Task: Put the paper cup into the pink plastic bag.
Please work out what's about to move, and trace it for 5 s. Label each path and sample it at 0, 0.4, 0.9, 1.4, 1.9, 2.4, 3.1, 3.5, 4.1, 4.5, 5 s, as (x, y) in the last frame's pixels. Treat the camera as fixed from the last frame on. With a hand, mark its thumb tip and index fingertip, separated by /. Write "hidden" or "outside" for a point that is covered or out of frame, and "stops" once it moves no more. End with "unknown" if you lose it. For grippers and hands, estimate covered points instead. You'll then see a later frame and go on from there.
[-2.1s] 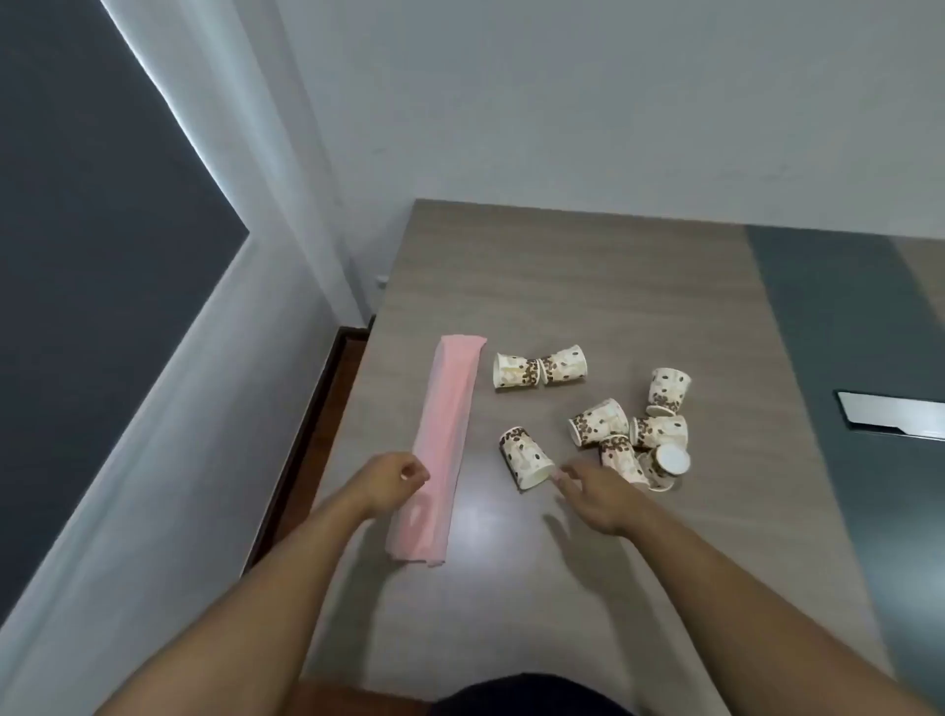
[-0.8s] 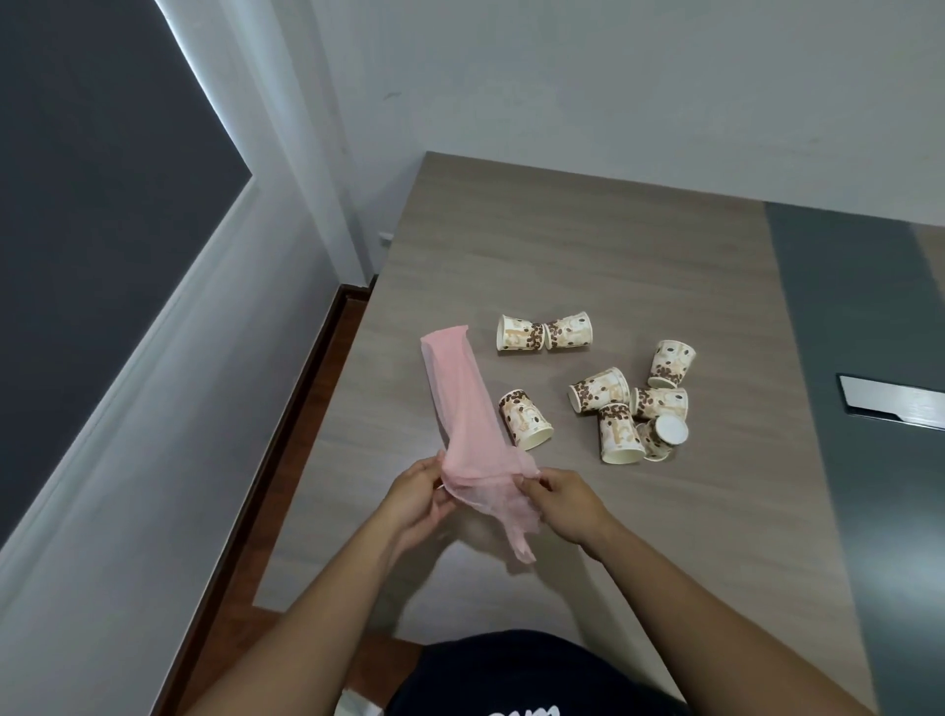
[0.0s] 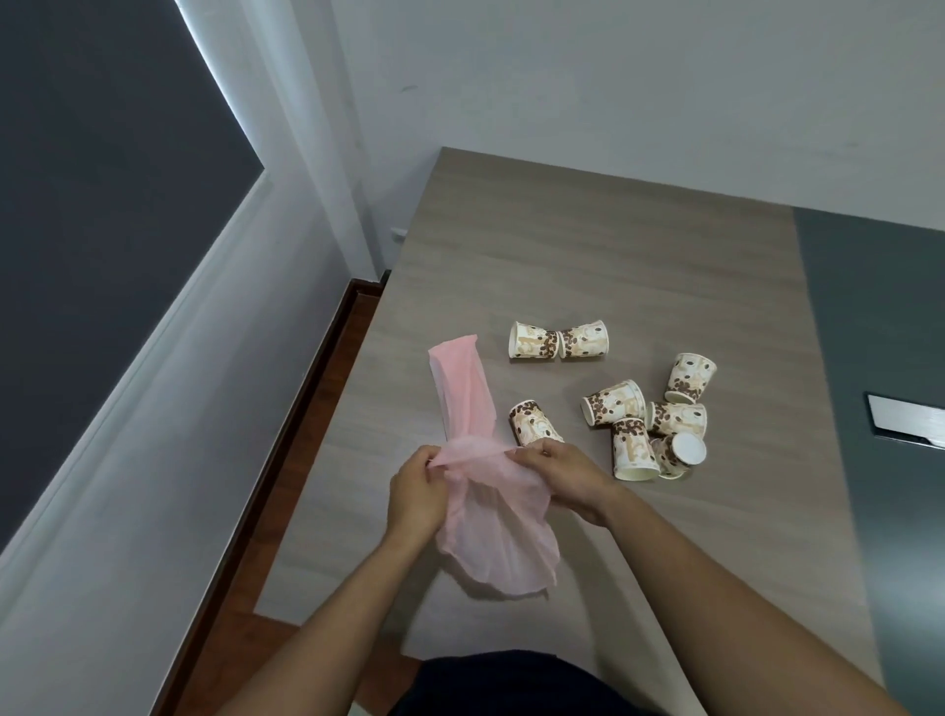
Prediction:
pink plastic bag: (484, 480) (474, 493) (514, 485) (553, 487) (558, 506) (540, 481) (575, 465) (590, 472) (604, 475) (566, 482) (554, 478)
patterned paper cup: (534, 427) (534, 427) (584, 417) (599, 456) (622, 473) (578, 458) (583, 475) (586, 479) (592, 481) (582, 496) hidden
patterned paper cup: (679, 453) (679, 453) (679, 453) (679, 453) (679, 453) (679, 453) (679, 453) (681, 451) (704, 424) (585, 463) (546, 495)
left hand: (439, 461)/(450, 462) (446, 444)/(443, 447) (482, 394)/(473, 446) (537, 393)/(523, 446) (538, 400)/(530, 447) (549, 401)/(544, 443) (551, 389)/(556, 434) (580, 419)/(573, 402) (572, 407)/(564, 448) stops
right hand: (509, 451)/(521, 466) (527, 432)/(526, 437) (606, 385)/(607, 409) (605, 459)/(583, 464) (679, 437)/(653, 457) (566, 474)/(561, 500) (598, 458)/(582, 467) (674, 458)/(681, 433) (752, 415)/(726, 420) (609, 459)/(611, 451) (557, 484)/(547, 483)

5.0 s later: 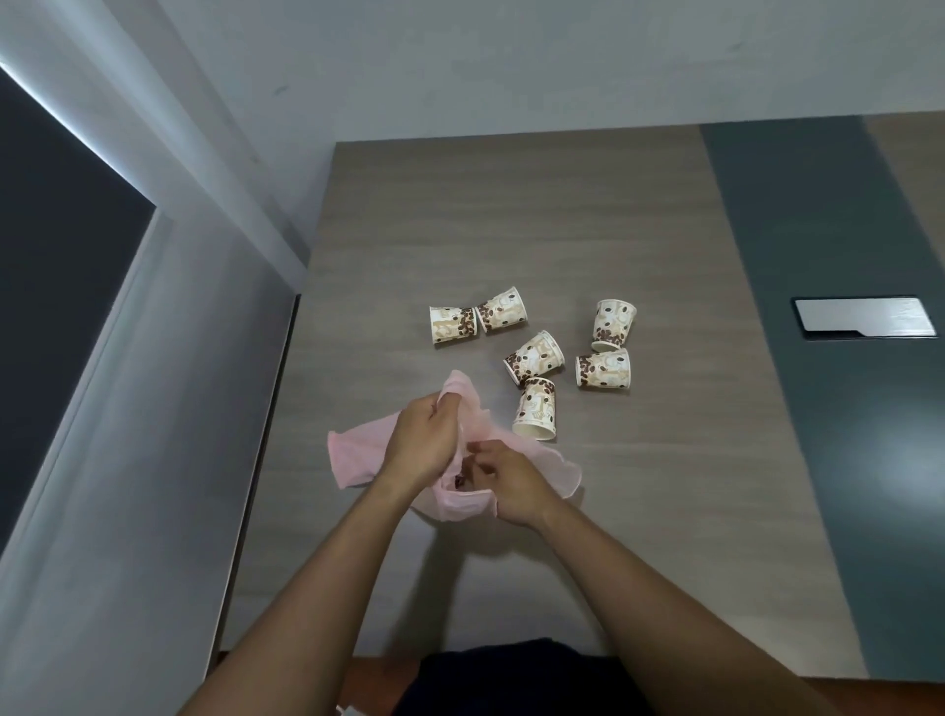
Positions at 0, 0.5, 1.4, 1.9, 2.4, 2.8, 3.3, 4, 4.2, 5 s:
pink plastic bag: (453, 461) (457, 458) (469, 443) (463, 452) (461, 454) (439, 425) (441, 388) (375, 442) (388, 453) (450, 437)
patterned paper cup: (470, 475) (466, 456) (469, 450) hidden hidden hidden hidden hidden hidden hidden
patterned paper cup: (536, 409) (539, 400) (516, 385) (460, 467) (450, 438) (419, 432) hidden hidden hidden hidden
left hand: (449, 391)/(447, 425) (427, 404)/(436, 433) (409, 400)/(415, 437) (403, 385)/(403, 427) (434, 380)/(428, 436) (372, 364)/(392, 421) (329, 346)/(350, 395) (368, 368)/(368, 419) (350, 349)/(353, 399) (386, 354)/(401, 382)
right hand: (474, 464)/(468, 464) (538, 416)/(537, 412) (540, 426)/(532, 404) (511, 459)/(493, 433) (467, 450)/(466, 416) (470, 421)/(467, 396) (535, 368)/(554, 331) (403, 447)/(399, 445) (413, 543)/(412, 492) (590, 376)/(594, 380)

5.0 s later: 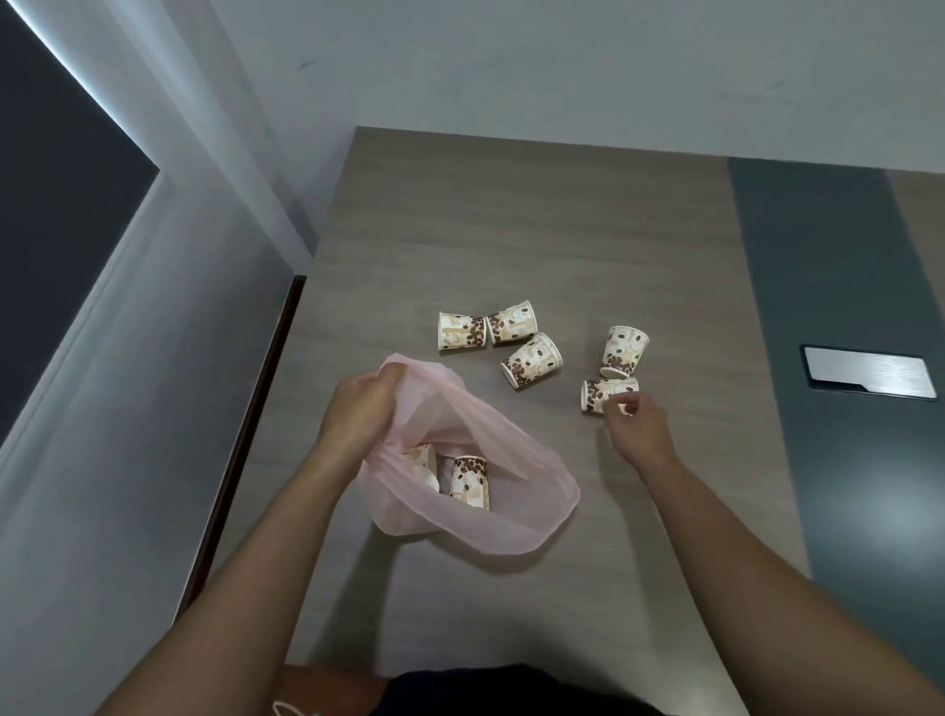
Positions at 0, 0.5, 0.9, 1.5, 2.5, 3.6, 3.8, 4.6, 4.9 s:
pink plastic bag: (458, 461) (467, 466) (469, 471) (451, 462) (507, 426) (490, 452) (469, 450) (473, 447) (478, 438)
patterned paper cup: (608, 396) (612, 393) (514, 437) (438, 458) (502, 398) (480, 426) (477, 426) (464, 425) (465, 411)
patterned paper cup: (623, 351) (623, 351) (623, 351) (623, 351) (626, 350) (507, 399) (453, 427) (431, 447) hidden
left hand: (400, 367)/(411, 397) (402, 377)/(421, 395) (413, 374)/(420, 408) (405, 358)/(435, 381) (445, 330)/(451, 332) (416, 394)/(434, 346) (409, 396)/(434, 346) (393, 402)/(401, 340) (399, 393)/(409, 338)
right hand: (601, 406)/(604, 410) (620, 401)/(604, 420) (553, 421)/(537, 444) (434, 479)/(435, 504) (623, 336)/(643, 310) (540, 399)/(535, 395) (463, 432)/(463, 432) (478, 397)/(468, 411) (542, 344)/(544, 362)

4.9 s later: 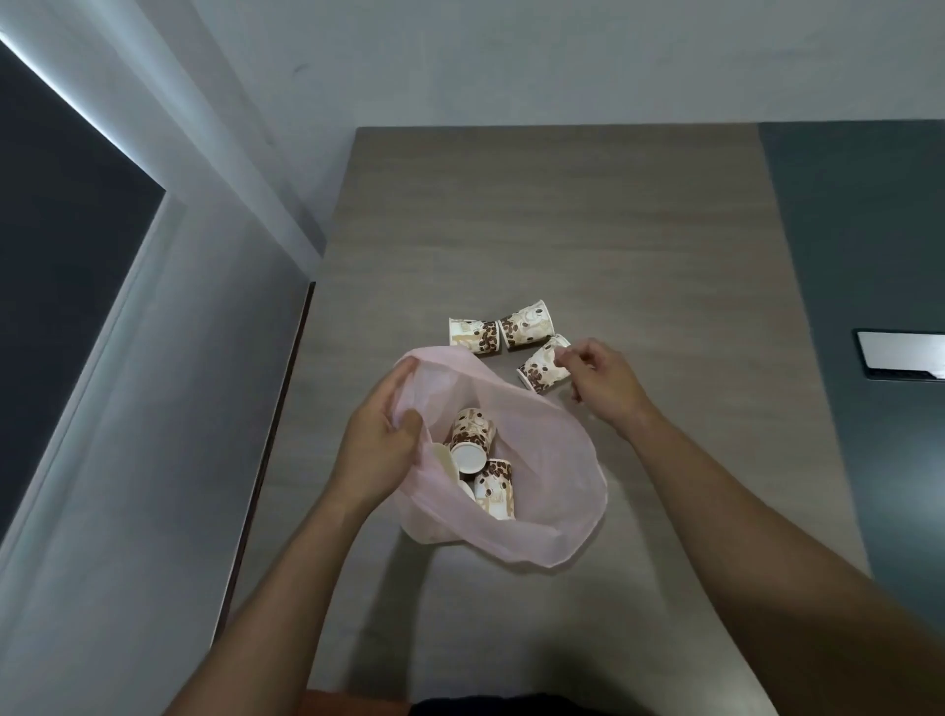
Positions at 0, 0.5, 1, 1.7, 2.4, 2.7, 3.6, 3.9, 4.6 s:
pink plastic bag: (492, 461) (497, 456) (487, 456) (442, 466) (437, 420) (445, 413) (440, 424) (412, 411) (397, 355)
patterned paper cup: (545, 366) (539, 372) (521, 346) (459, 432) (444, 415) (445, 407) hidden hidden hidden
patterned paper cup: (527, 325) (527, 325) (527, 325) (527, 325) (510, 332) (532, 330) (450, 384) (416, 409) hidden
patterned paper cup: (474, 335) (474, 335) (474, 335) (474, 335) (474, 335) (474, 335) (474, 335) (474, 335) (471, 268)
left hand: (404, 416)/(412, 356) (415, 409)/(425, 355) (396, 405)/(402, 355) (409, 395)/(417, 347) (362, 373)/(357, 320) (361, 365)/(355, 317) (361, 371)/(348, 324) (362, 364)/(355, 315) (342, 304)/(332, 257)
right hand: (558, 351)/(561, 370) (538, 374)/(536, 369) (560, 322)/(548, 344) (431, 448)/(420, 474) (480, 301)/(468, 315) (529, 316)/(527, 316) (446, 347)/(450, 368) (404, 431)/(399, 437) (472, 284)/(480, 260)

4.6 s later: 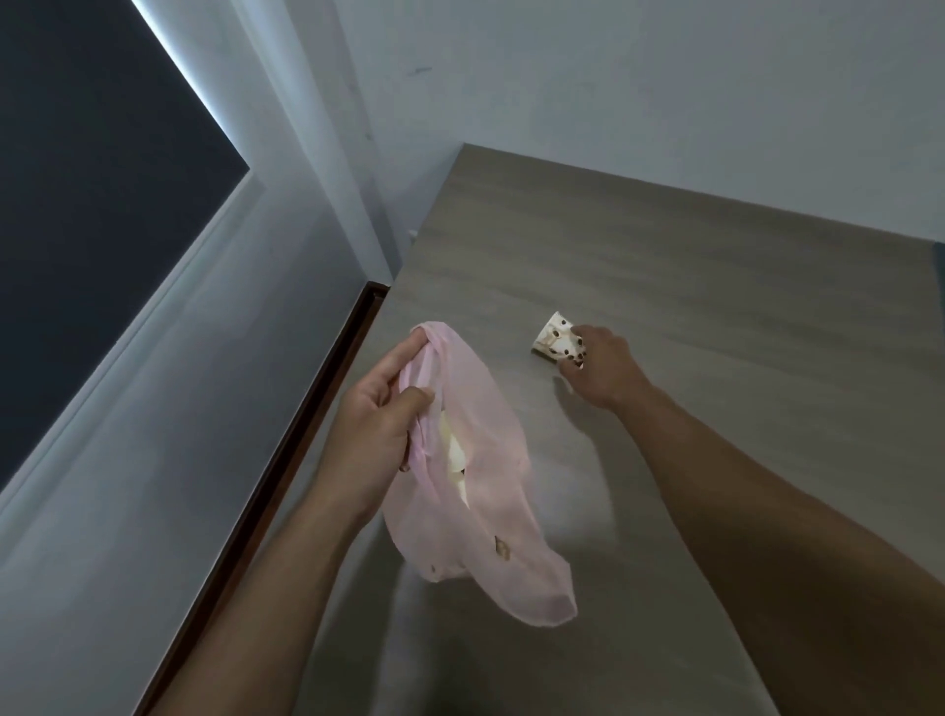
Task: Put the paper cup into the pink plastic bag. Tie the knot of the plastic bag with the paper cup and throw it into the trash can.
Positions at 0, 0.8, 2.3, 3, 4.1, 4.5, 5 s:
pink plastic bag: (472, 475) (482, 482) outside outside outside outside outside
patterned paper cup: (561, 341) (576, 355) hidden hidden hidden hidden hidden
left hand: (420, 390)/(423, 328) (444, 400)/(448, 341) (291, 640)/(359, 683) (270, 583)/(297, 572) outside/(385, 688) (344, 684)/(368, 685) (276, 608)/(304, 618)
right hand: (563, 366)/(576, 337) (570, 376)/(565, 377) outside outside outside outside outside

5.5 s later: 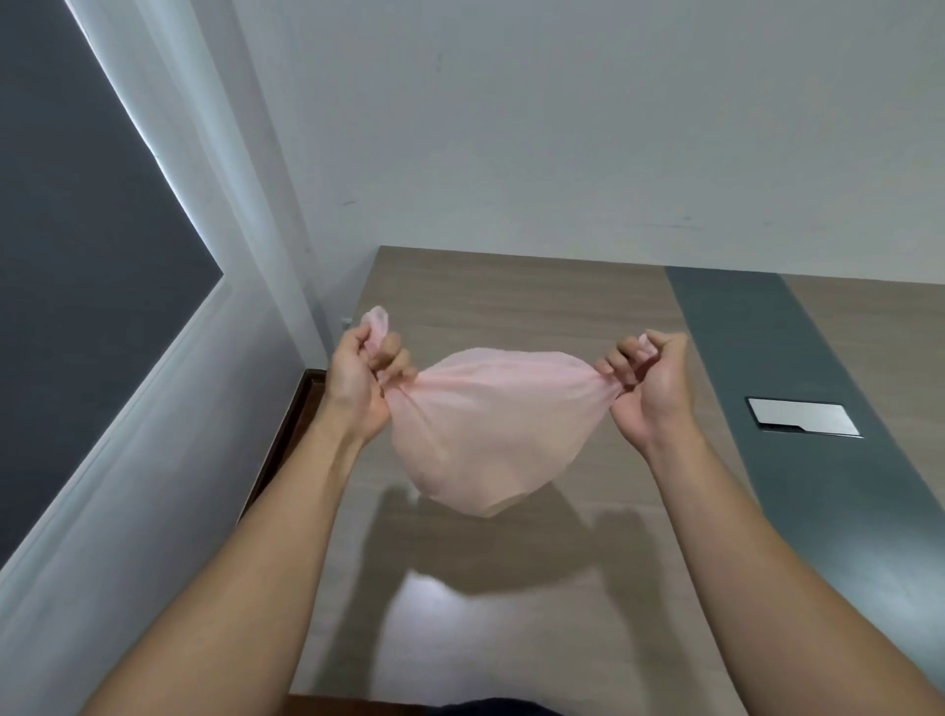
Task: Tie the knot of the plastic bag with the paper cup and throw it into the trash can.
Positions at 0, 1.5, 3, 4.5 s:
pink plastic bag: (495, 425) (510, 458) (493, 525) (481, 560)
left hand: (380, 327)/(370, 355) (391, 363)/(443, 351) (477, 415)/(509, 431) (483, 443)/(493, 459)
right hand: (640, 340)/(654, 358) (597, 351)/(575, 390) (499, 434)/(492, 419) (508, 526)/(507, 514)

